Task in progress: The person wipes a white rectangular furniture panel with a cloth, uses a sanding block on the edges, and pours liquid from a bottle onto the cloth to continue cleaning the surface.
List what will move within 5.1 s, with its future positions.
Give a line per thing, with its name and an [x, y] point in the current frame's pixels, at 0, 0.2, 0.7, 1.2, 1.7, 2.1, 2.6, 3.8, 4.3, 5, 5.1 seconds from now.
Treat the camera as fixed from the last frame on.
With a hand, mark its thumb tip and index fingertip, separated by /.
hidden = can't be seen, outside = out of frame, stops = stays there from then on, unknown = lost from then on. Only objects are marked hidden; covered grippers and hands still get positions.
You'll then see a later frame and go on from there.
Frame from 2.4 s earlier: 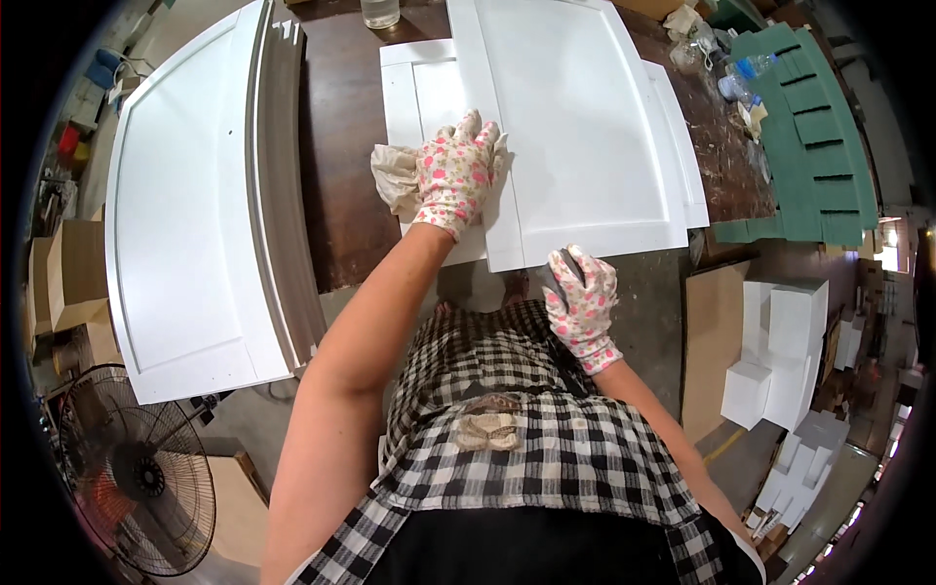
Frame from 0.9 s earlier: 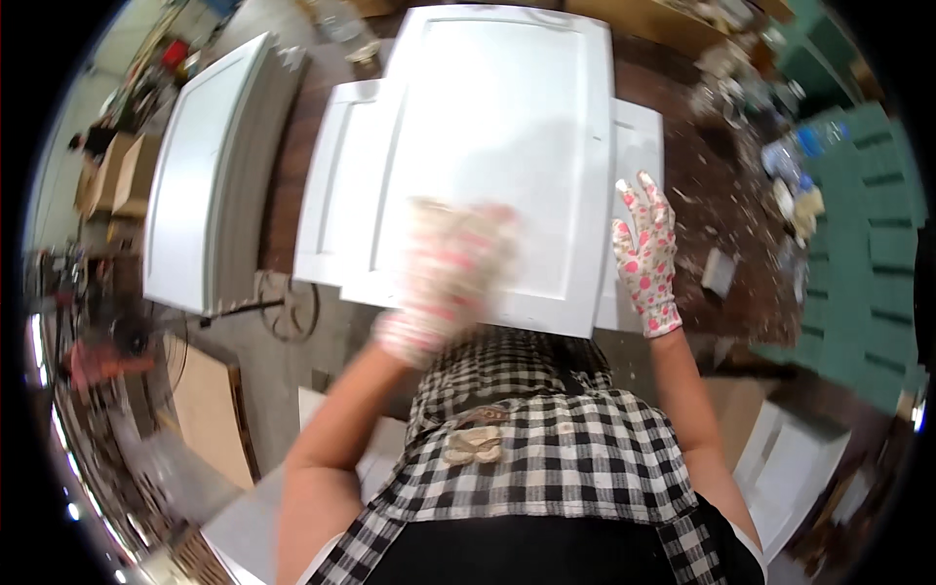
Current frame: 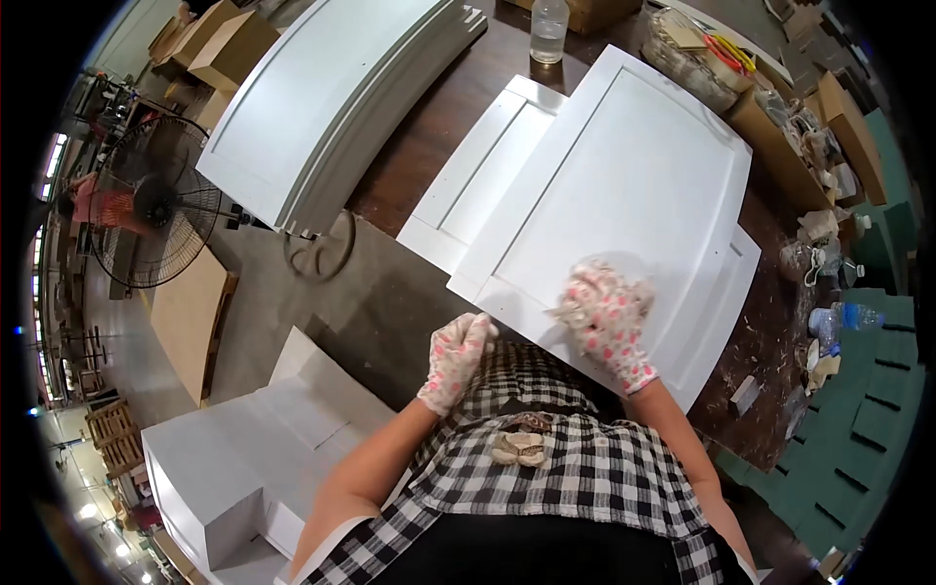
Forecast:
white cabinet door panel: [622, 212] [613, 213] [600, 207] [580, 195] [584, 230] [623, 238] [608, 241] stops
off-white cloth: [588, 303] [559, 289] [663, 335] [667, 327] [638, 387] [655, 355] [611, 289] [568, 260] [608, 233] [612, 210] [604, 221]
left hand: [506, 325]/[514, 333] [513, 328]/[514, 326] [486, 274]/[489, 277] [453, 247]/[448, 236] [416, 212]/[429, 193] [492, 123]/[490, 103] [607, 276]/[601, 236] [535, 194]/[538, 201] [560, 225]/[562, 221] [574, 156]/[578, 155] [547, 120]/[542, 106]
right hand: [573, 323]/[574, 285] [531, 321]/[530, 282] [663, 331]/[667, 303] [671, 304]/[661, 296] [642, 378]/[636, 395] [669, 316]/[645, 309] [628, 273]/[626, 247] [580, 233]/[576, 216] [621, 194]/[616, 195] [624, 175]/[623, 162] [624, 182]/[626, 171]

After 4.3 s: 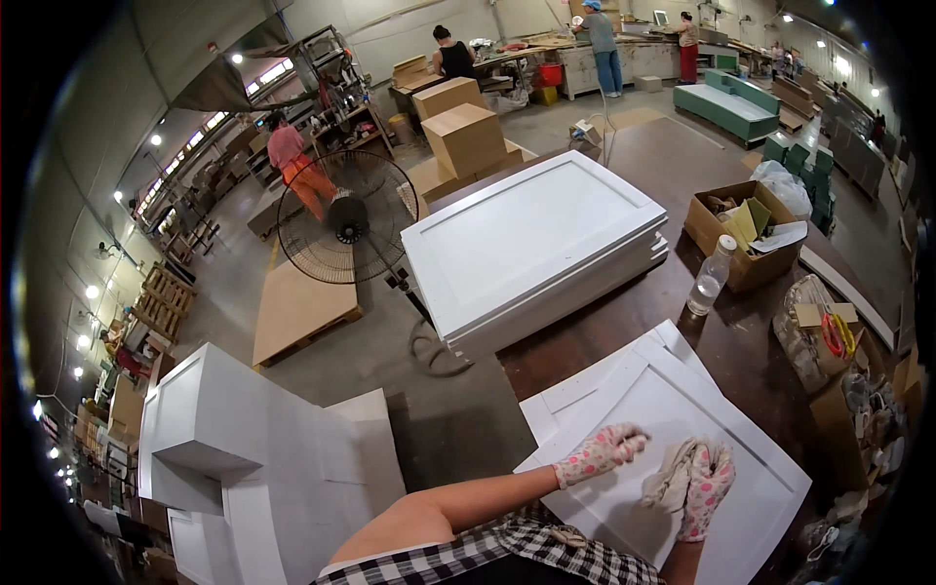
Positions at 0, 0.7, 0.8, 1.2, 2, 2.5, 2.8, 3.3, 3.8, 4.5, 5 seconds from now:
off-white cloth: [676, 475] [689, 457] [678, 463] [679, 462] [703, 431] [654, 456] [691, 430] [733, 427] [678, 461] [618, 472] [597, 449]
clear bottle with white cap: [711, 276] [711, 276] [711, 276] [713, 264] [628, 374] [639, 374] [695, 345] [749, 313] [738, 314] stops
left hand: [645, 454]/[648, 450] [684, 406]/[687, 404] [680, 367]/[681, 352] [723, 277]/[698, 254] [615, 406]/[620, 354] [612, 375]/[635, 356] [674, 352]/[700, 335] [747, 342]/[747, 300] [613, 494]/[629, 467] [606, 550]/[619, 528] [605, 551]/[621, 527]
right hand: [701, 450]/[697, 449] [713, 432]/[717, 420] [710, 437]/[716, 428] [697, 438]/[703, 429] [727, 391]/[723, 373] [691, 423]/[691, 410] [733, 413]/[735, 400] [775, 416]/[776, 403] [706, 435]/[704, 419] [560, 488]/[553, 479] [537, 463]/[535, 454]

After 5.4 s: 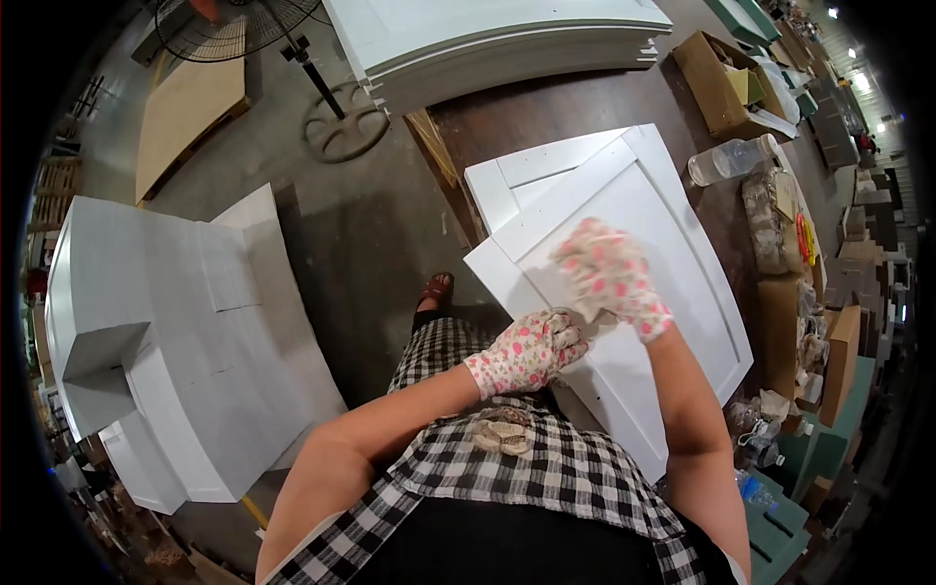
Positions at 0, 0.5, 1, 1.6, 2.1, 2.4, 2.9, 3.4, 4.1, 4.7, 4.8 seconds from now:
off-white cloth: [592, 285] [574, 275] [619, 210] [607, 239] [637, 222] [653, 216] [663, 216] [668, 206] [661, 229] [664, 216] [674, 240]
left hand: [558, 370]/[587, 345] [572, 386]/[583, 365] [575, 387]/[594, 370] [549, 380]/[573, 360] [559, 384]/[577, 372] [565, 380]/[564, 379] [576, 398]/[565, 395] [569, 399]/[567, 401] [568, 408]/[569, 409] [568, 392]/[566, 394] [565, 389]/[563, 390]
right hand: [570, 270]/[560, 255] [507, 288]/[502, 276] [566, 176]/[575, 165] [615, 218]/[597, 189] [592, 181]/[600, 178] [622, 173]/[619, 164] [630, 178]/[633, 168] [634, 162]/[638, 165] [631, 190]/[636, 179] [637, 174]/[639, 176] [652, 198]/[650, 199]

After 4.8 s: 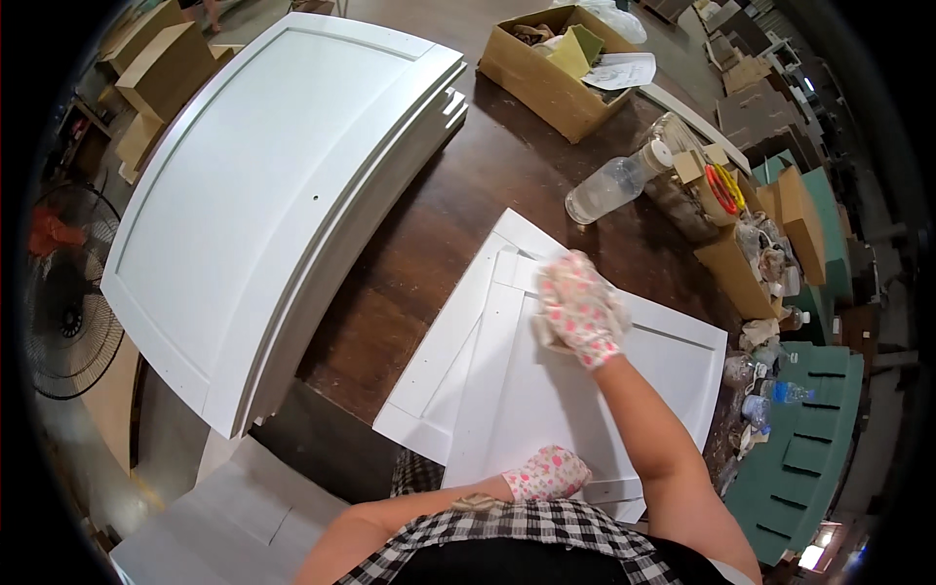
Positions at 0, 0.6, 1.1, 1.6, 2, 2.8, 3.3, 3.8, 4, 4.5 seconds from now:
off-white cloth: [594, 312] [556, 289] [684, 357] [625, 363] [640, 368] [672, 306] [671, 243] [590, 282] [580, 261] [601, 281]
clear bottle with white cap: [616, 183] [616, 183] [616, 183] [616, 183] [617, 180] [669, 217] [638, 200] stops
left hand: [568, 480]/[567, 480] [565, 489]/[563, 482] [577, 475]/[555, 475] [571, 237]/[544, 180] [608, 204]/[589, 154] [648, 208]/[673, 195] [638, 225]/[624, 176] [515, 312]/[482, 271] stops
right hand: [551, 283]/[549, 281] [504, 265]/[498, 247] [691, 327]/[692, 322] [586, 334]/[585, 319] [628, 334]/[626, 320] [709, 279]/[707, 268] [690, 207]/[697, 195] [520, 282]/[516, 273] [513, 267]/[511, 261] [529, 271]/[530, 269]

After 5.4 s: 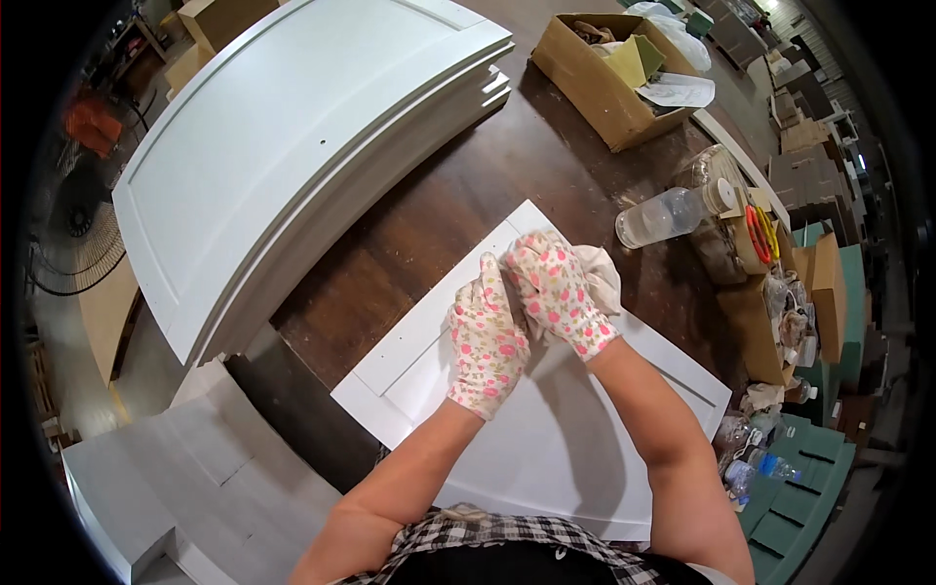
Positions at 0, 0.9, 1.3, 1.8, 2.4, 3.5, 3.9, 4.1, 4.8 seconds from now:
white cabinet door panel: [573, 409] [573, 409] [573, 409] [573, 409] [573, 409] [596, 428] [594, 435] [589, 426] [603, 451]
off-white cloth: [591, 279] [610, 313] [637, 318] [695, 387] [631, 310] [569, 540] [576, 528] [636, 524] [631, 537]
left hand: [519, 316]/[491, 260] [523, 321]/[488, 256] [529, 313]/[499, 250] [506, 336]/[484, 269] [482, 395]/[467, 339] [514, 344]/[516, 282] [507, 335]/[515, 280] [484, 315]/[496, 267] [514, 298]/[532, 245]
right hand: [519, 282]/[520, 275] [549, 276]/[548, 270] [599, 287]/[596, 271] [705, 352]/[703, 353] [603, 260]/[606, 267] [597, 517]/[607, 512] [597, 505]/[603, 503] [673, 501]/[670, 501] [672, 512]/[671, 507]

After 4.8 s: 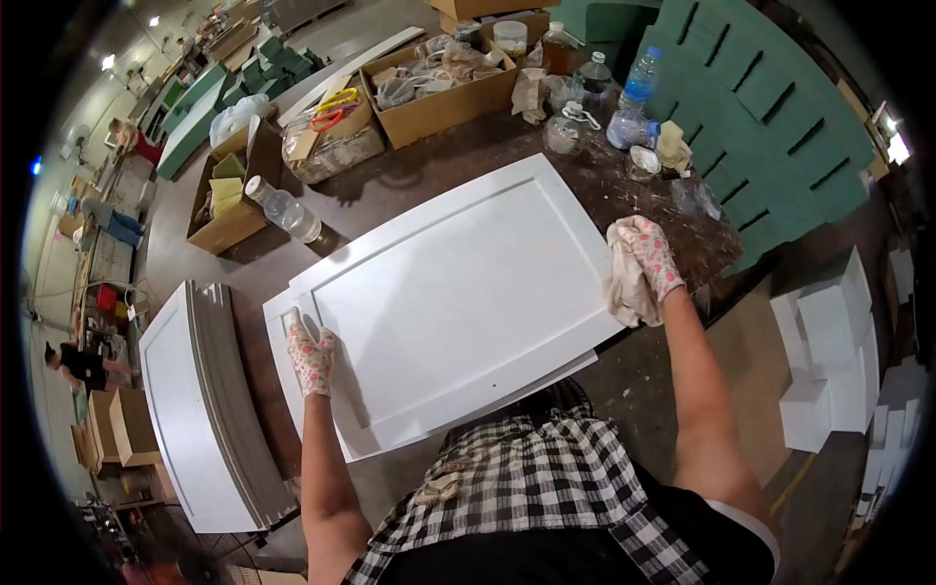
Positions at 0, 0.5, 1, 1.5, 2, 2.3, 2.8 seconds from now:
white cabinet door panel: [453, 304] [428, 318] [452, 312] stops
off-white cloth: [629, 284] [611, 327] [595, 326] [558, 202] [654, 388] [610, 389] [522, 282]
left hand: [323, 331]/[292, 309] [289, 334]/[265, 309] [438, 242]/[420, 207] [457, 240]/[443, 214] [456, 232]/[439, 209] [460, 230]/[441, 206] [529, 294]/[519, 242]
right hand: [613, 228]/[611, 227] [584, 280]/[582, 283] [555, 344]/[550, 328] [514, 208]/[506, 205] [611, 370]/[607, 364] [606, 364]/[604, 354] [524, 294]/[517, 263]

